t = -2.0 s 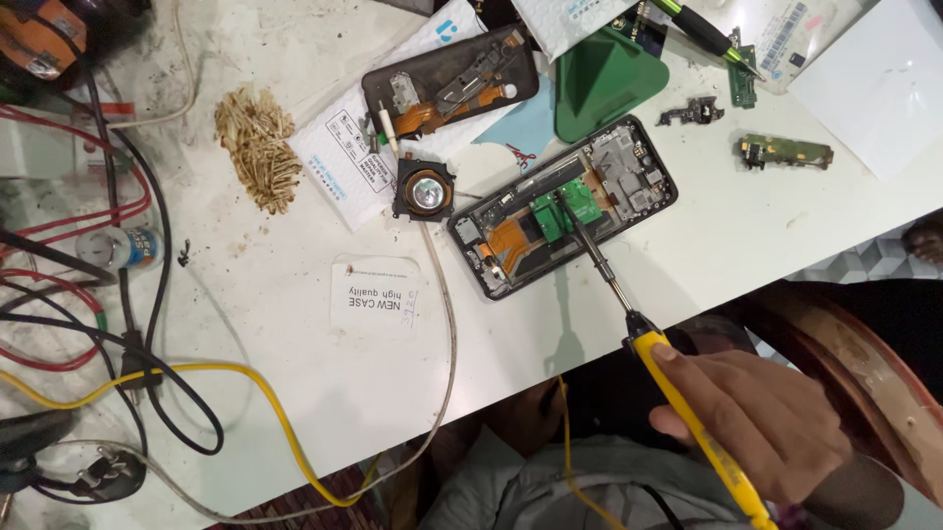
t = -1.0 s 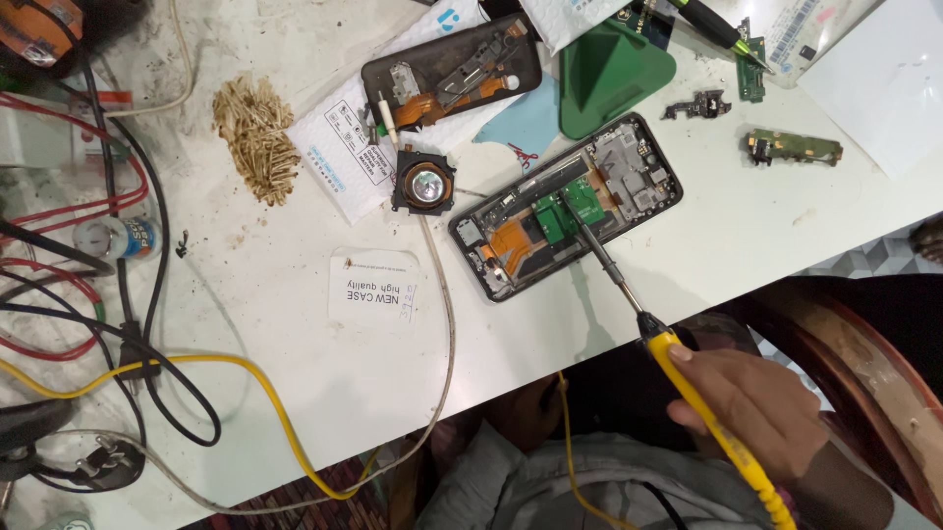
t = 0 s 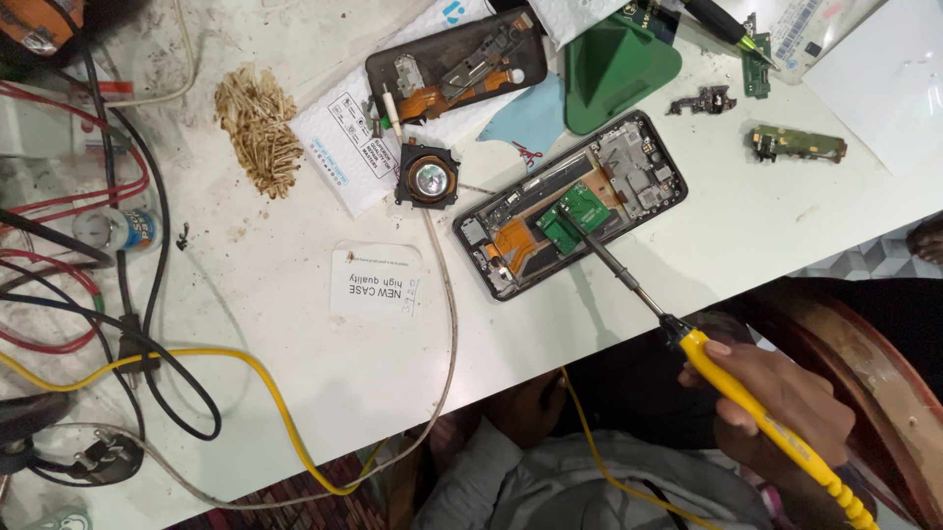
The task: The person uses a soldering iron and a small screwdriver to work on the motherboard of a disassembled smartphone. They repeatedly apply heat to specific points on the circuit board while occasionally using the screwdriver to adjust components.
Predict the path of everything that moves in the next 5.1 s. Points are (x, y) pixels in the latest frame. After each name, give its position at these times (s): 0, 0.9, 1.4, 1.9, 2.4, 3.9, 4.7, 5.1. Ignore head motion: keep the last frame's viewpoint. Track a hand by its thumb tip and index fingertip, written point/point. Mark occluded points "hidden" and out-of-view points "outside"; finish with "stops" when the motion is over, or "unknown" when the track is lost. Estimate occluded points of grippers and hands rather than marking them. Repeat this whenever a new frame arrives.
yellow soldering iron: (707, 362) (678, 384) (694, 378) (715, 360) (689, 381) (700, 374) (754, 335) (738, 331)
right hand: (714, 370)/(712, 337) (666, 418)/(681, 356) (684, 415)/(699, 361) (714, 392)/(717, 335) (671, 406)/(683, 348) (701, 401)/(705, 342) (776, 348)/(771, 300) (743, 334)/(741, 291)

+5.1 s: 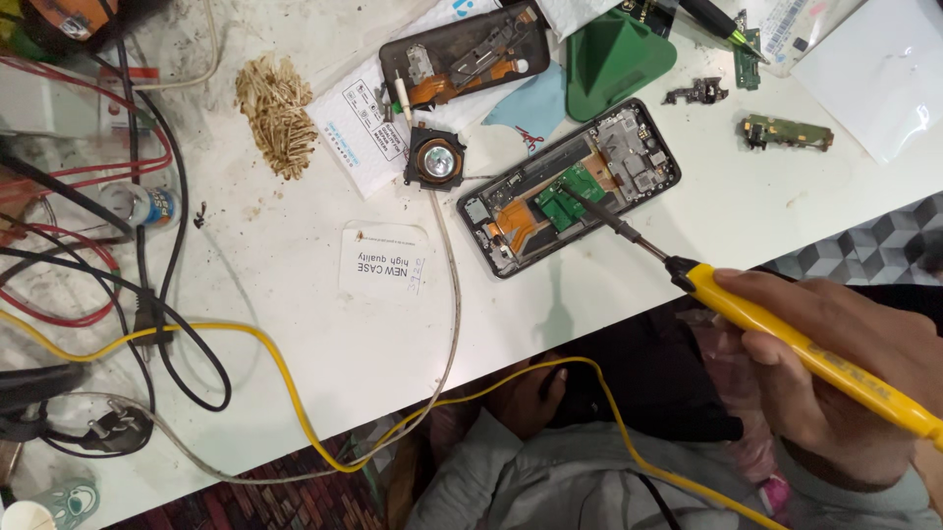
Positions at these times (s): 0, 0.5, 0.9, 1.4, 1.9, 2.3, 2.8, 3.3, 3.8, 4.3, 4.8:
yellow soldering iron: (734, 302) (730, 294) (731, 242) (725, 202) (719, 208) (714, 216) (704, 317) (700, 334) (718, 329) (716, 320) (716, 319)
right hand: (738, 305)/(736, 264) (740, 295)/(729, 257) (748, 240)/(734, 211) (746, 215)/(729, 192) (719, 226)/(707, 195) (712, 225)/(702, 189) (710, 356)/(692, 270) (690, 372)/(690, 294) (720, 350)/(718, 291) (713, 349)/(719, 279) (723, 354)/(718, 280)

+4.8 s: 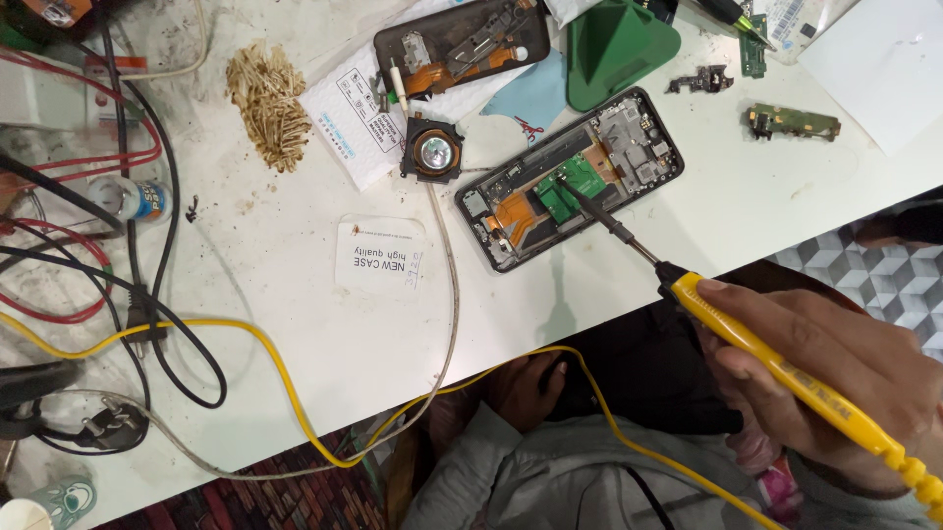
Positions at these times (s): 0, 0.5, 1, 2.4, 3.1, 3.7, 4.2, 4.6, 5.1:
yellow soldering iron: (715, 315) (721, 274) (735, 200) (752, 323) (715, 322) (730, 286) (718, 317) (707, 328) (800, 327)
right hand: (722, 351)/(717, 276) (728, 300)/(711, 231) (762, 207)/(730, 193) (754, 355)/(756, 296) (702, 339)/(715, 275) (729, 307)/(727, 243) (707, 340)/(699, 276) (701, 346)/(709, 296) (805, 345)/(812, 283)

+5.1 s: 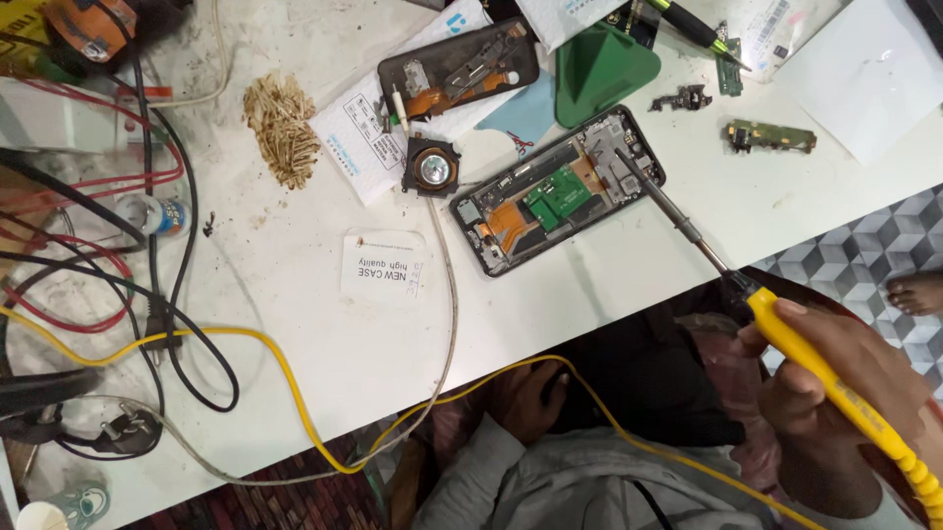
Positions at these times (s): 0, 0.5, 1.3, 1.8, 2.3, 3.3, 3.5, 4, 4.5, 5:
yellow soldering iron: (781, 327) (755, 323) (702, 319) (697, 315) (697, 314) (719, 226) (729, 201) (712, 219) (687, 231) (665, 276)
right hand: (785, 344)/(790, 285) (759, 352)/(757, 296) (705, 340)/(699, 290) (701, 341)/(698, 285) (696, 336)/(701, 282) (739, 226)/(715, 202) (757, 191)/(736, 195) (722, 228)/(715, 206) (682, 219)/(673, 195) (647, 294)/(642, 241)

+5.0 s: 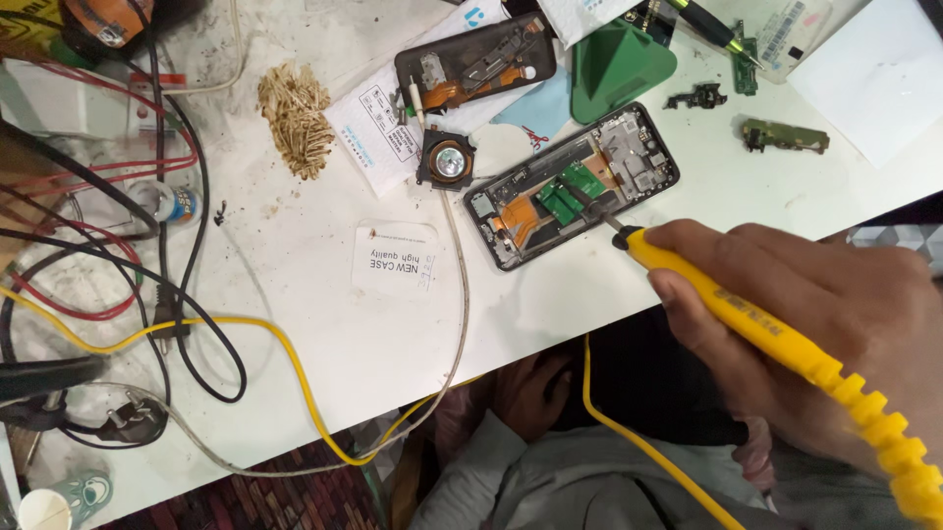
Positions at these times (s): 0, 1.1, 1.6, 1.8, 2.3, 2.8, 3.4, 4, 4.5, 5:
yellow soldering iron: (682, 272) (774, 335) (472, 242) (432, 222) (417, 225) (432, 205) (472, 211) (779, 346) (774, 313) (739, 294)
left hand: (570, 377)/(568, 354) (567, 374)/(564, 365) (566, 388)/(566, 365) (566, 387)/(561, 364) (562, 387)/(559, 365) (563, 392)/(559, 375) (567, 385)/(562, 370) (586, 480)/(593, 468) (400, 307)/(407, 297) (402, 309)/(406, 298)
right hand: (664, 290)/(659, 237) (790, 346)/(777, 312) (470, 253)/(446, 205) (428, 237)/(404, 188) (407, 242)/(391, 201) (418, 210)/(403, 177) (470, 220)/(449, 186) (799, 345)/(772, 308) (804, 312)/(768, 278) (776, 299)/(735, 272)

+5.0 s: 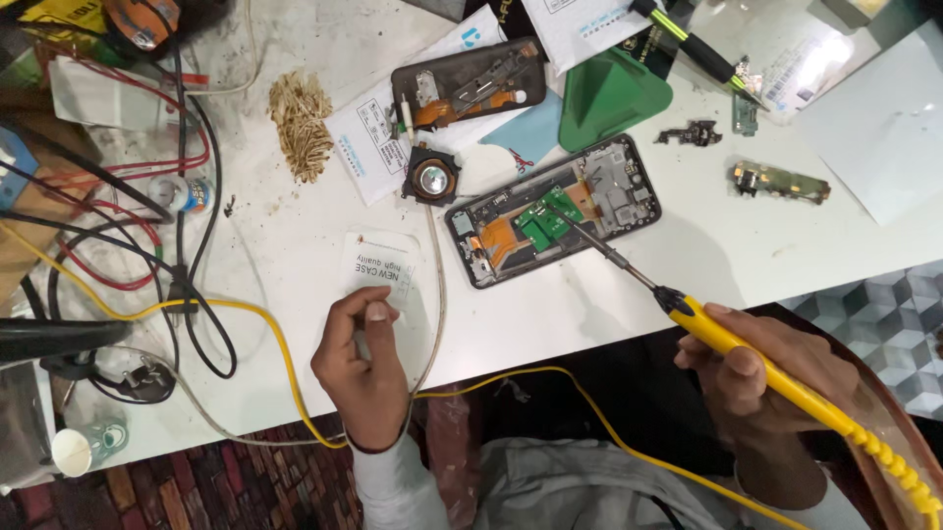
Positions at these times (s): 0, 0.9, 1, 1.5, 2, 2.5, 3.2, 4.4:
yellow soldering iron: (715, 333) (703, 324) (698, 328) (699, 306) (689, 295) (703, 330) (681, 327) (737, 344)
left hand: (378, 305)/(385, 294) (380, 299)/(387, 288) (379, 299)/(387, 288) (380, 300)/(387, 289) (379, 301)/(387, 289) (379, 301)/(388, 292) (380, 301)/(388, 291) (419, 326)/(423, 285)
right hand: (746, 346)/(721, 308) (721, 340)/(716, 307) (704, 348)/(698, 313) (720, 339)/(705, 285) (688, 326)/(682, 270) (714, 369)/(700, 306) (682, 346)/(674, 298) (747, 362)/(735, 322)

